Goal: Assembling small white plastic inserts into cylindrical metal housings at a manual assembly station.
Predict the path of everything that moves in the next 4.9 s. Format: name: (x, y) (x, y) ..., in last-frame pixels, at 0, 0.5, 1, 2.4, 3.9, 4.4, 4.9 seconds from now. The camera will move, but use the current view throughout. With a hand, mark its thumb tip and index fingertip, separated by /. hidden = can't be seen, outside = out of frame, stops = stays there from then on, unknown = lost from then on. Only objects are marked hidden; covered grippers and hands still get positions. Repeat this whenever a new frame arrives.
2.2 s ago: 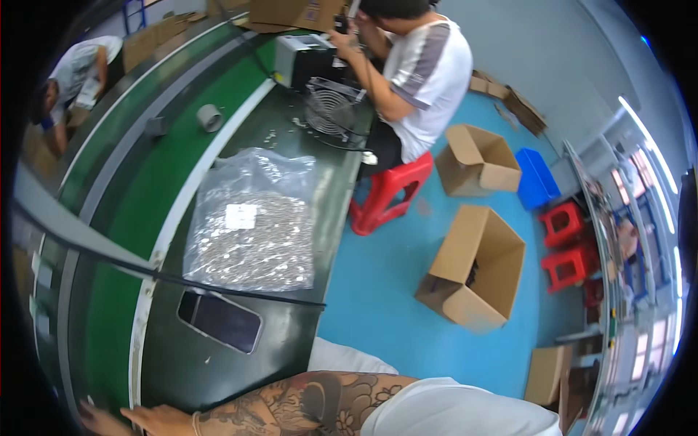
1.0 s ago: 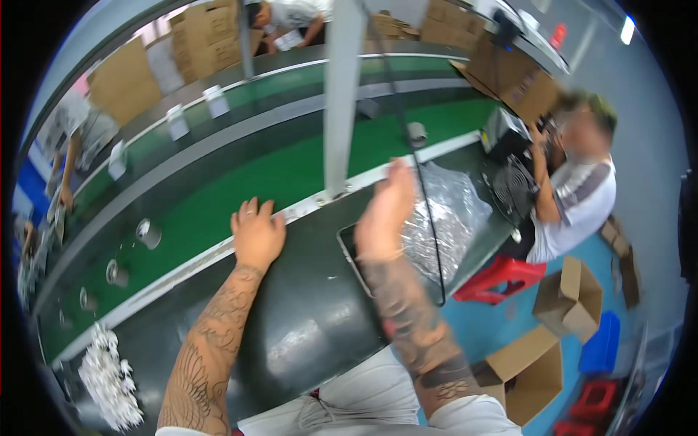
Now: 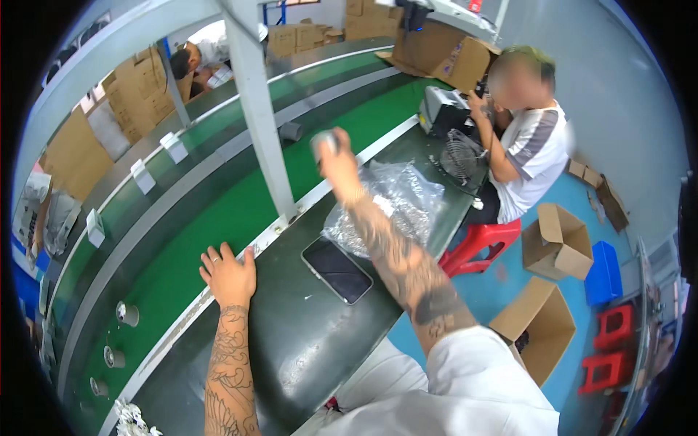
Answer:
gray cylindrical housing: (324, 145) (327, 307) (364, 348) (194, 297) (203, 274) (193, 289) (194, 288)
left hand: (253, 249)/(226, 243) (213, 326)/(194, 308) (154, 405)/(137, 402) (172, 428)/(158, 433) (184, 301)/(186, 292) stops
right hand: (328, 143)/(338, 132) (337, 321)/(330, 289) (396, 344)/(370, 335) (194, 279)/(191, 291) (200, 269)/(215, 264) (195, 274)/(205, 271) (196, 270)/(194, 267)

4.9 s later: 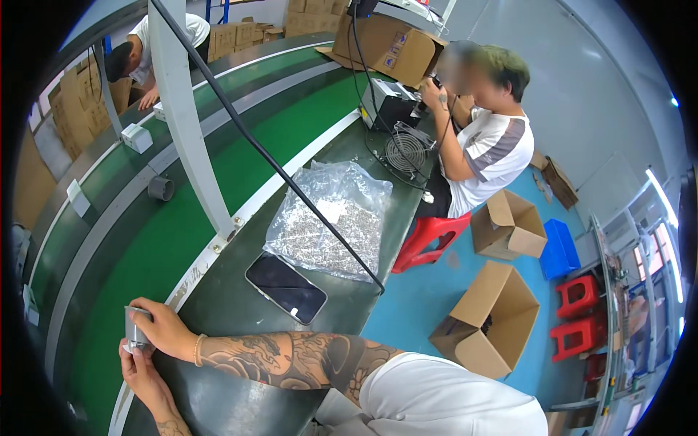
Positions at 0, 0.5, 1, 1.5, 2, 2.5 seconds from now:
white plastic fan insert: (131, 346) (130, 350) (134, 348) (148, 337) (147, 341) (151, 342)
left hand: (132, 349)/(127, 334) (131, 354)/(126, 341) (137, 349)/(134, 339) (152, 340)/(145, 335) (155, 339)/(151, 344) (157, 341)/(135, 324)
right hand: (133, 312)/(131, 308) (131, 314)/(132, 318) (131, 314)/(137, 322) (141, 298)/(140, 318) (142, 300)/(138, 316) (143, 305)/(147, 325)

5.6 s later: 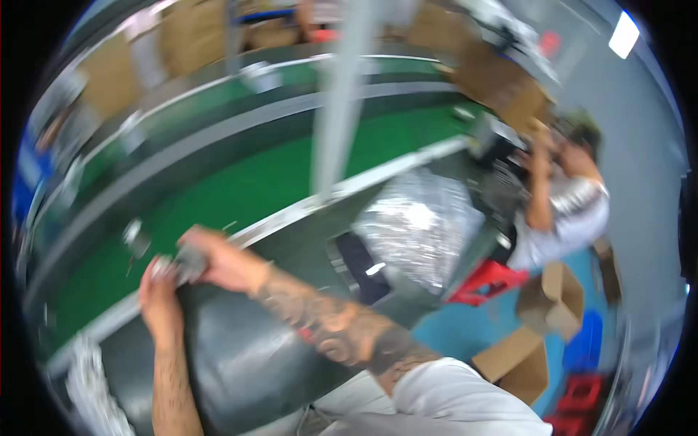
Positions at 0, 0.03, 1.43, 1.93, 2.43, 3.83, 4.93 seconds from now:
gray cylindrical housing: (191, 262) (191, 258) (152, 285) (150, 288) (151, 286) (176, 268) (176, 268)
white plastic fan insert: (164, 266) (165, 262) (138, 300) (140, 302) (144, 298) (164, 261) (164, 261)
left hand: (162, 273)/(159, 258) (167, 271)/(164, 256) (199, 271)/(197, 261) (201, 273)/(197, 264) (208, 269)/(201, 268) (122, 270)/(112, 257) (125, 393)/(111, 388)
right hand: (189, 233)/(179, 237) (194, 231)/(183, 238) (201, 230)/(187, 243) (198, 237)/(189, 241) (199, 248)/(191, 246) (173, 243)/(170, 255) (171, 249)/(171, 260)

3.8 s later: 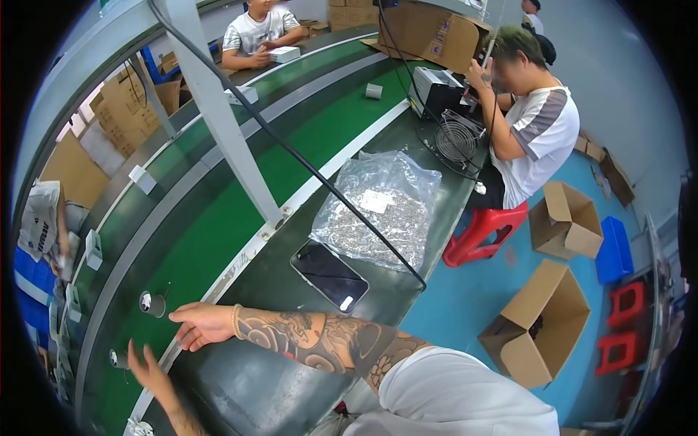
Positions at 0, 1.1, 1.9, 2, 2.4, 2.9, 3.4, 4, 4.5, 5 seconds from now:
white plastic fan insert: hidden hidden hidden hidden outside (170, 356) (168, 343) (172, 346) (174, 345) (178, 344)
left hand: (138, 354)/(127, 346) outside outside outside outside (173, 362)/(177, 362) (166, 345)/(174, 345) (170, 344)/(178, 346) (170, 344)/(180, 348) (172, 345)/(182, 353)
right hand: (165, 316)/(168, 326) (165, 322)/(169, 330) (164, 323)/(168, 331) (164, 324)/(167, 332) (164, 324)/(167, 332) (165, 323)/(168, 333) (170, 338)/(169, 339) (172, 344)/(171, 342) stops

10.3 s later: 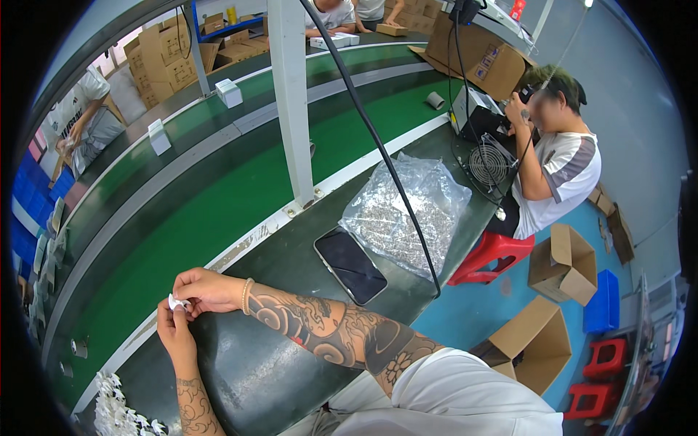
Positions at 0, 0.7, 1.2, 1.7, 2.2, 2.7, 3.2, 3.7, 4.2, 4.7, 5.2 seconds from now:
gray cylindrical housing: (312, 149) (312, 149) (305, 139) (232, 240) (229, 254) (228, 257) (224, 256) (220, 264) (221, 265) (216, 262) (221, 259)
white plastic fan insert: (177, 303) (170, 292) (175, 278) (198, 279) (195, 287) (196, 289) (192, 287) (190, 293) (190, 293) (186, 285) (188, 280)
right hand: (175, 293)/(177, 296) (185, 280)/(177, 278) (273, 165)/(277, 153) (193, 241)/(191, 254) (190, 253)/(192, 268) (189, 258)/(195, 271) (187, 251)/(187, 272) (185, 255)/(186, 274) (184, 257)/(186, 276) (190, 293)/(166, 270) (191, 304)/(172, 275)

